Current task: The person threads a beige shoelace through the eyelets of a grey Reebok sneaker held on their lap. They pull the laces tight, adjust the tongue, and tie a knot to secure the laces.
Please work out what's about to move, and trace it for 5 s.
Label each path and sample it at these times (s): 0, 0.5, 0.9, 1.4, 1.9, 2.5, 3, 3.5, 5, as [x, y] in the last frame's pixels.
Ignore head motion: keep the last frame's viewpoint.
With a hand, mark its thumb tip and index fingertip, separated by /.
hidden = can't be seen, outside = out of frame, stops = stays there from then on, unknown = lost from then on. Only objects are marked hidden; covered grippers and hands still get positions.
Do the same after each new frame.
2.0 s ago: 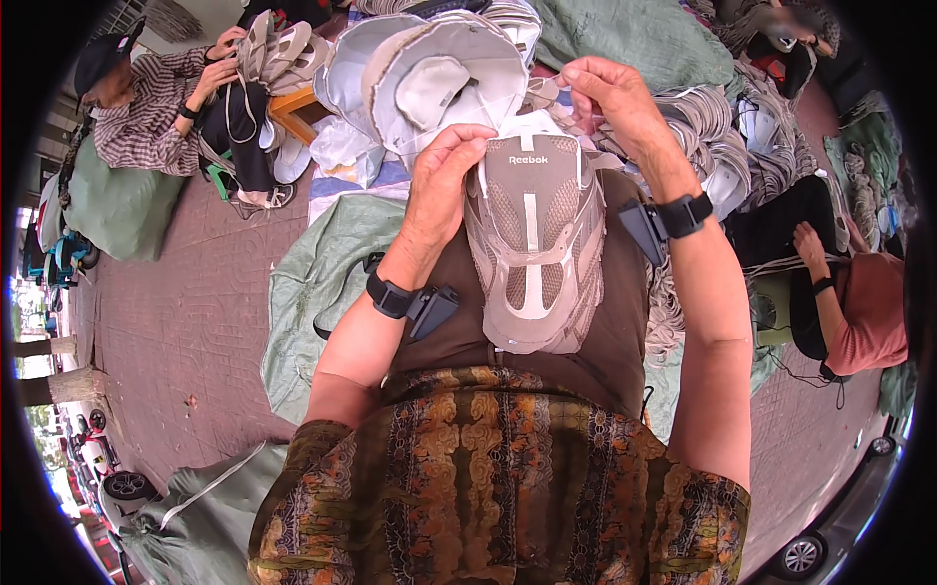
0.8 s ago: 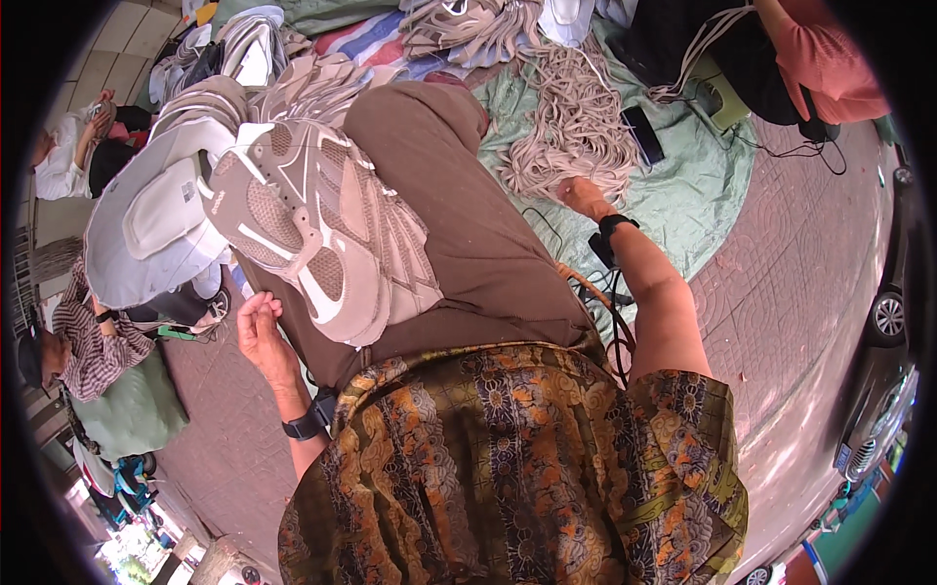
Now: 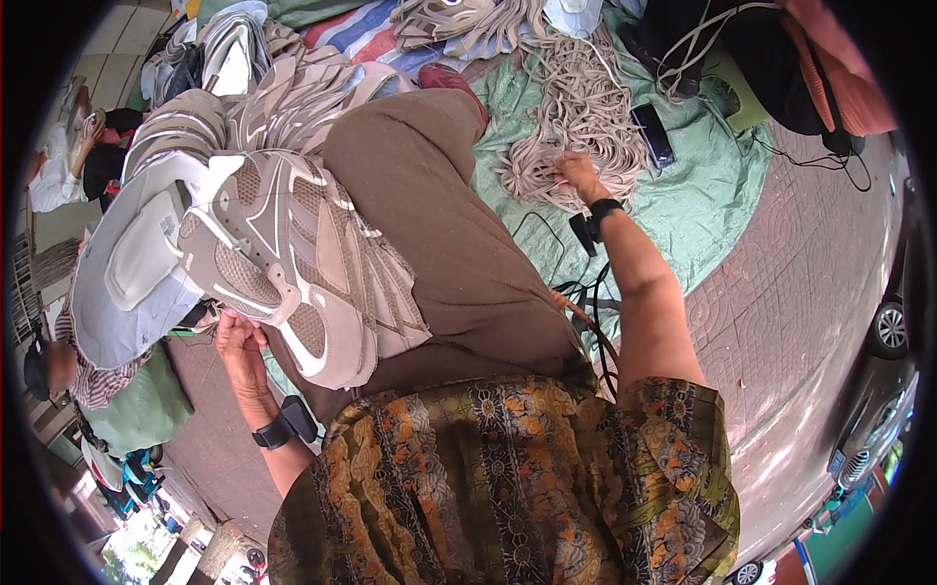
grey Reebok sneaker upper: [272, 281] [272, 281] [272, 281] [272, 281] [272, 281] [272, 281] [272, 281] [272, 281] [295, 277]
beige shoelace: [564, 170] [632, 130] [453, 355] [320, 506] [301, 495] [258, 460] [289, 404] [329, 371] [375, 340]
left hand: [244, 321]/[244, 308] [248, 327]/[250, 319] [283, 515]/[238, 469] [324, 515]/[311, 474] [245, 492]/[245, 481] [199, 508]/[191, 500] [207, 479]/[203, 469] [219, 455]/[219, 450] [340, 297]/[321, 291]
right hand: [553, 161]/[550, 164] [616, 37]/[595, 65] [333, 544]/[349, 522] [335, 527]/[340, 516] [386, 534]/[397, 502] [696, 119]/[685, 97] [730, 77]/[729, 71] [716, 68]/[697, 59] [318, 245]/[307, 245]

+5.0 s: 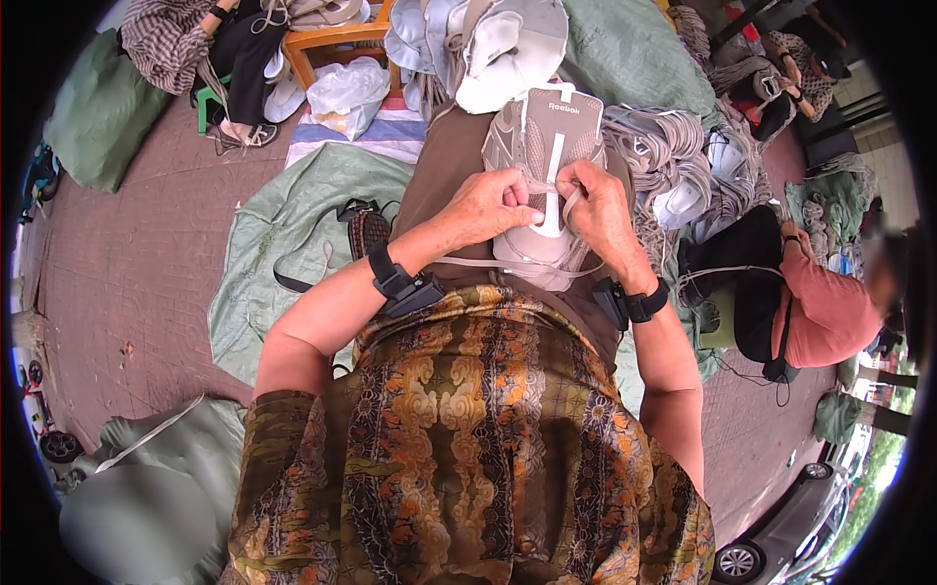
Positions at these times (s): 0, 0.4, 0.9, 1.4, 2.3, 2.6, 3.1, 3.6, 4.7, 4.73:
beige shoelace: [520, 266] [519, 267] [509, 267] [515, 266] [556, 181] [527, 174] [508, 170] [537, 183] stops
left hand: [539, 221]/[519, 207] [535, 198]/[533, 176] [542, 186]/[539, 180] [537, 180]/[531, 175] [181, 223]/[177, 228] [181, 216]/[174, 210] [247, 196]/[243, 183] [446, 194]/[459, 168] [288, 205]/[288, 203] [279, 207]/[280, 205]
right hand: [571, 188]/[566, 181] [567, 194]/[563, 180] [570, 190]/[573, 186] [561, 183]/[568, 182] [835, 250]/[831, 249] [795, 262]/[790, 271] [668, 237]/[674, 229] [587, 228]/[593, 208] [727, 318]/[729, 316] [729, 325]/[731, 322]

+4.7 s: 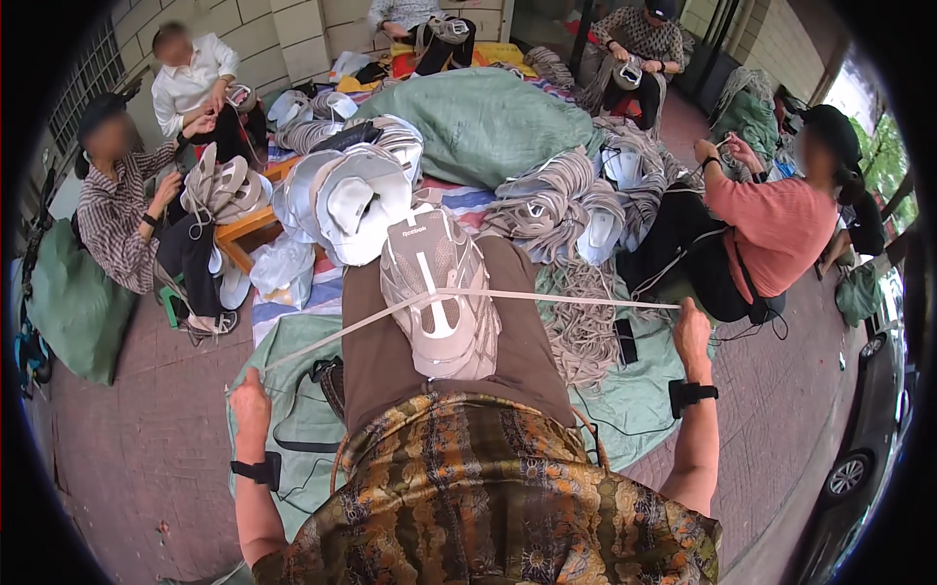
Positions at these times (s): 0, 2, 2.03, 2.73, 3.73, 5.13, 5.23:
left hand: [255, 383]/[255, 381] [202, 439]/[201, 434] [206, 426]/[205, 421] [390, 309]/[392, 305] [374, 299]/[374, 292] [405, 302]/[405, 295] [405, 305]/[406, 296]
right hand: [682, 312]/[682, 309] [726, 337]/[722, 334] [709, 320]/[705, 316] [470, 289]/[471, 285] [470, 285]/[465, 275] [465, 289]/[457, 280] [461, 288]/[454, 280]

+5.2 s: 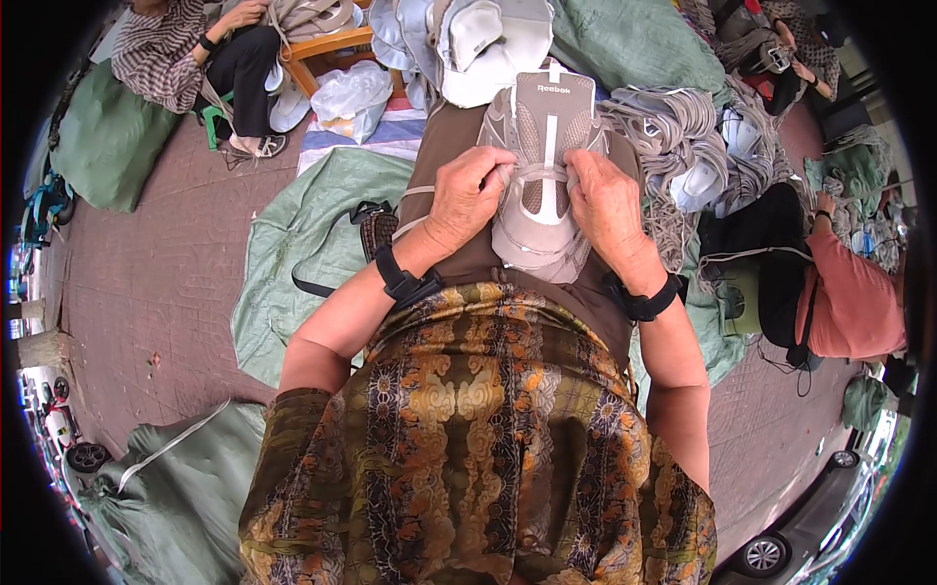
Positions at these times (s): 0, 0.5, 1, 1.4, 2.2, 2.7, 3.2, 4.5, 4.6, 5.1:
beige shoelace: [543, 171] [543, 171] [542, 171] [543, 172] [581, 189] [590, 208] [590, 208] [556, 177] stops
left hand: [503, 169]/[509, 159] [498, 172]/[506, 164] [501, 168]/[512, 159] [509, 179]/[520, 166] [482, 176]/[508, 156] [502, 167]/[511, 148] [488, 169]/[507, 154] [515, 180]/[518, 167] stops
right hand: [576, 175]/[572, 163] [580, 173]/[579, 160] [584, 173]/[580, 161] [584, 172]/[580, 160] [567, 181]/[563, 161] [531, 165]/[529, 151] [578, 142]/[562, 122] [503, 93]/[506, 85] [516, 60]/[517, 58] [576, 87]/[577, 85]

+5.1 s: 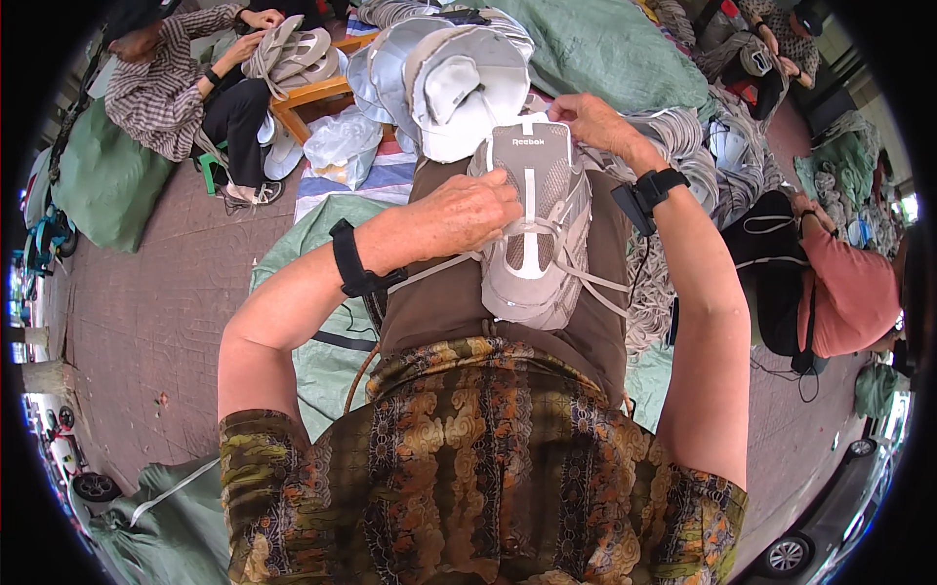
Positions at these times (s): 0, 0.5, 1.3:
grey Reebok sneaker upper: [531, 224] [528, 223] [507, 213]
beige shoelace: [537, 225] [534, 224] [515, 220]
left hand: [494, 229]/[497, 219] [491, 229]/[495, 216] [468, 225]/[481, 207]
right hand: [557, 125]/[558, 122] [589, 192]/[585, 184] [520, 190]/[523, 179]

